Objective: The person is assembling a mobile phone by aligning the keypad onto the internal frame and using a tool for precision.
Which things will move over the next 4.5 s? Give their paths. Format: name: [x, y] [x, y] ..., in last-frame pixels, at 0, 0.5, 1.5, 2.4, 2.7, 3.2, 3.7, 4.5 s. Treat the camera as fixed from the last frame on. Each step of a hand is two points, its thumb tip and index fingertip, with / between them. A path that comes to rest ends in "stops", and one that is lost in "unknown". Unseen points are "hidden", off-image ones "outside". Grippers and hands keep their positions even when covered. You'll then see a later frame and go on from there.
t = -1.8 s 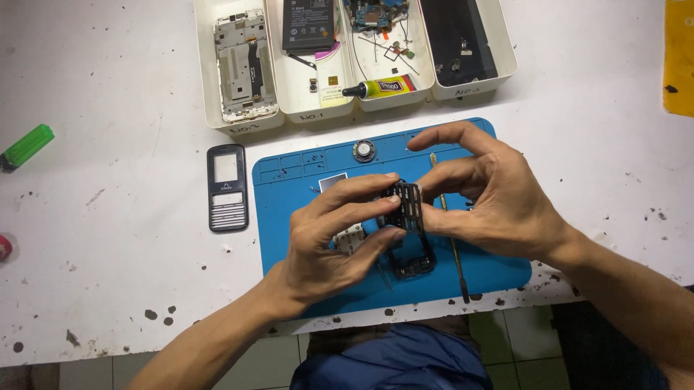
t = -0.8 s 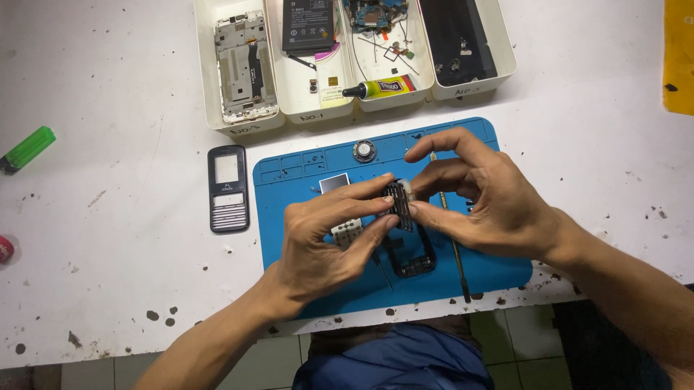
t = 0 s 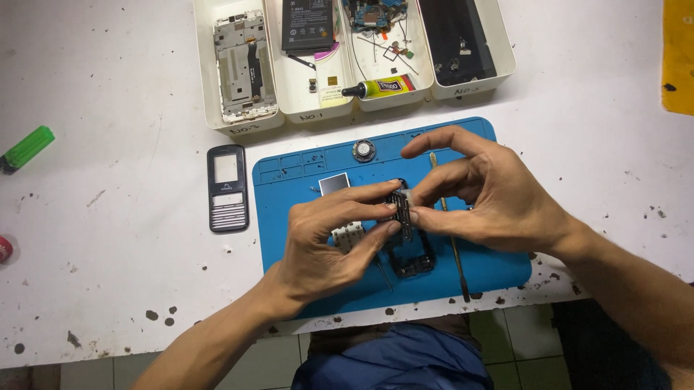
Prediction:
black phone keypad with translucent rubber backing: [402, 216] [406, 219] [403, 221] [406, 205] [404, 200] [402, 196] [399, 195] [393, 200]
left hand: [401, 227]/[397, 210] [404, 234]/[401, 215] [402, 234]/[394, 207] [405, 235]/[397, 194] [404, 232]/[398, 200] [401, 227]/[391, 194] [398, 225]/[383, 192] [393, 235]/[384, 200]
right hand: [413, 221]/[401, 157] [412, 228]/[398, 173] [409, 228]/[399, 184] [406, 210]/[416, 152] [408, 207]/[417, 153] [406, 202]/[408, 182] [400, 204]/[404, 183] [415, 198]/[398, 203]

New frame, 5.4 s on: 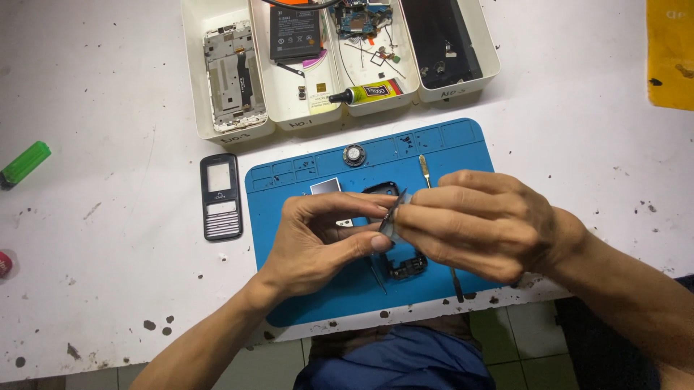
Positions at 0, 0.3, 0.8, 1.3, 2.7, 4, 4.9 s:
black phone keypad with translucent rubber backing: [394, 217] [392, 215] [382, 201] [384, 204] [391, 211] [398, 225] [398, 233]
left hand: [385, 243]/[386, 216] [384, 242]/[382, 216] [376, 228]/[373, 204] [379, 226]/[379, 208] [388, 239]/[388, 205] [391, 254]/[394, 216] [389, 261]/[392, 221]
right hand: [403, 230]/[397, 224] [410, 225]/[396, 227] [396, 206]/[386, 201] [399, 203]/[384, 203] [405, 204]/[396, 206] [405, 223]/[402, 215] [414, 230]/[405, 228]

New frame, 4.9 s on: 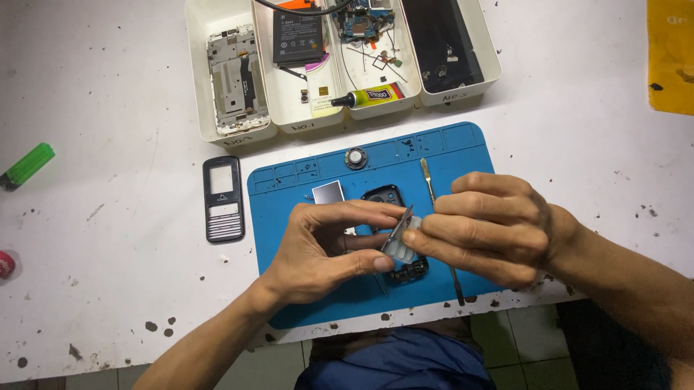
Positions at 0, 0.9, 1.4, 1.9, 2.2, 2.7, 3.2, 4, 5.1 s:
black phone keypad with translucent rubber backing: [400, 236] [392, 224] [399, 230] [392, 225] [393, 225] [390, 215] [380, 206] [378, 201] [377, 199]
left hand: [391, 265]/[394, 225] [387, 252]/[389, 218] [389, 260]/[392, 222] [386, 253]/[387, 215] [384, 251]/[387, 213] [383, 242]/[384, 206] [390, 230]/[371, 185] [388, 220]/[370, 188] [386, 219]/[368, 191]
right hand: [416, 234]/[407, 232] [406, 219]/[396, 219] [401, 230]/[401, 212] [415, 227]/[407, 222] [415, 225]/[411, 220] [410, 227]/[406, 204] [404, 207]/[387, 159] [399, 204]/[385, 166] [437, 214]/[447, 200]

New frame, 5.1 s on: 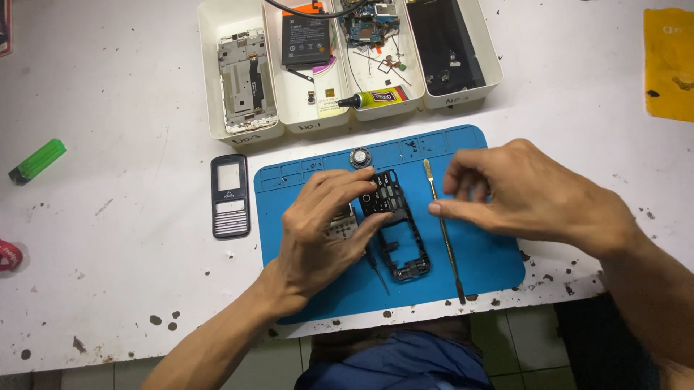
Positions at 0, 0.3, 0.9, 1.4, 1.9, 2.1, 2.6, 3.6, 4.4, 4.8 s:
long brass metal pry tool: [445, 231] [445, 231] [445, 231] [445, 231] [445, 231] [445, 231] [445, 231] [443, 231] [514, 117] [518, 142]
left hand: [390, 216]/[373, 188] [390, 217]/[373, 183] [394, 221]/[372, 179] [388, 218]/[370, 177] [384, 217]/[368, 176] [384, 216]/[367, 175] [389, 219]/[369, 176] [387, 231]/[372, 187] [384, 216]/[371, 167] [382, 218]/[369, 169]
right hand: [439, 213]/[449, 200] [418, 222]/[430, 212] [411, 222]/[404, 202] [477, 191]/[478, 187] [491, 187]/[470, 189] [491, 191]/[474, 191] [492, 184]/[479, 166] [435, 254]/[463, 261] [436, 160]/[425, 152] [440, 173]/[434, 158]

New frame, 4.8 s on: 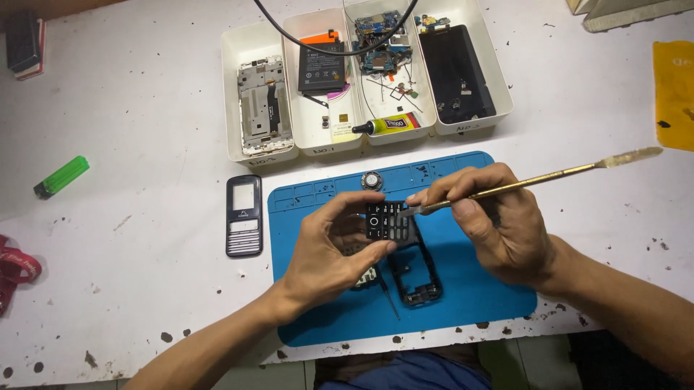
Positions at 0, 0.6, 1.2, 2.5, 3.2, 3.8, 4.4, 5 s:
black phone keypad with translucent rubber backing: [389, 222] [388, 223] [387, 225] [389, 230] [390, 231] [392, 230] [387, 218] [376, 206]
long brass metal pry tool: [534, 181] [523, 232] [514, 245] [527, 246] [514, 275] [530, 216] [561, 210] [556, 221]
left hand: [397, 247]/[385, 198] [396, 248]/[380, 203] [395, 253]/[382, 207] [397, 253]/[384, 209] [402, 253]/[383, 209] [402, 256]/[385, 206] [385, 238]/[389, 197] [365, 223]/[391, 209]
right hand: [456, 207]/[451, 193] [443, 239]/[436, 227] [434, 244]/[432, 229] [440, 247]/[437, 234] [431, 252]/[428, 247] [445, 233]/[441, 222] [481, 222]/[475, 209] [458, 225]/[453, 208]

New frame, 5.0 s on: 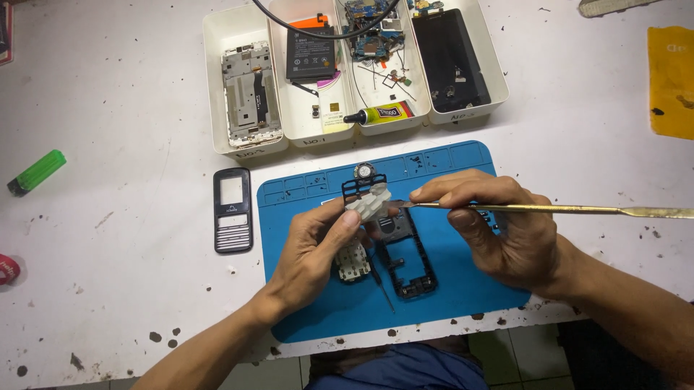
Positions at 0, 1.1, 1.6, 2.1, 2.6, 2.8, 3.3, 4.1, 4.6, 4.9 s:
black phone keypad with translucent rubber backing: [367, 198] [370, 207] [370, 211] [368, 213] [367, 217] [367, 217] [370, 221] [370, 222] [374, 227] [375, 228]
long brass metal pry tool: [553, 209] [556, 207] [559, 208] [542, 188] [528, 170] [518, 163] [436, 144] [429, 169] stops
left hand: [356, 216]/[383, 200] [346, 212]/[387, 215] [346, 211]/[387, 221] [337, 207]/[385, 210] [362, 216]/[389, 216] [364, 217]/[388, 218] [366, 223]/[370, 204] [369, 223]/[367, 208] [374, 231]/[373, 219] [377, 231]/[373, 221]
right hand: [452, 216]/[446, 198] [447, 219]/[444, 200] [446, 211]/[442, 193] [443, 208]/[439, 191] [443, 200]/[437, 189] [443, 196]/[435, 187] [451, 185]/[445, 160] [427, 204]/[427, 177] [382, 255]/[394, 237] [386, 254]/[387, 238]

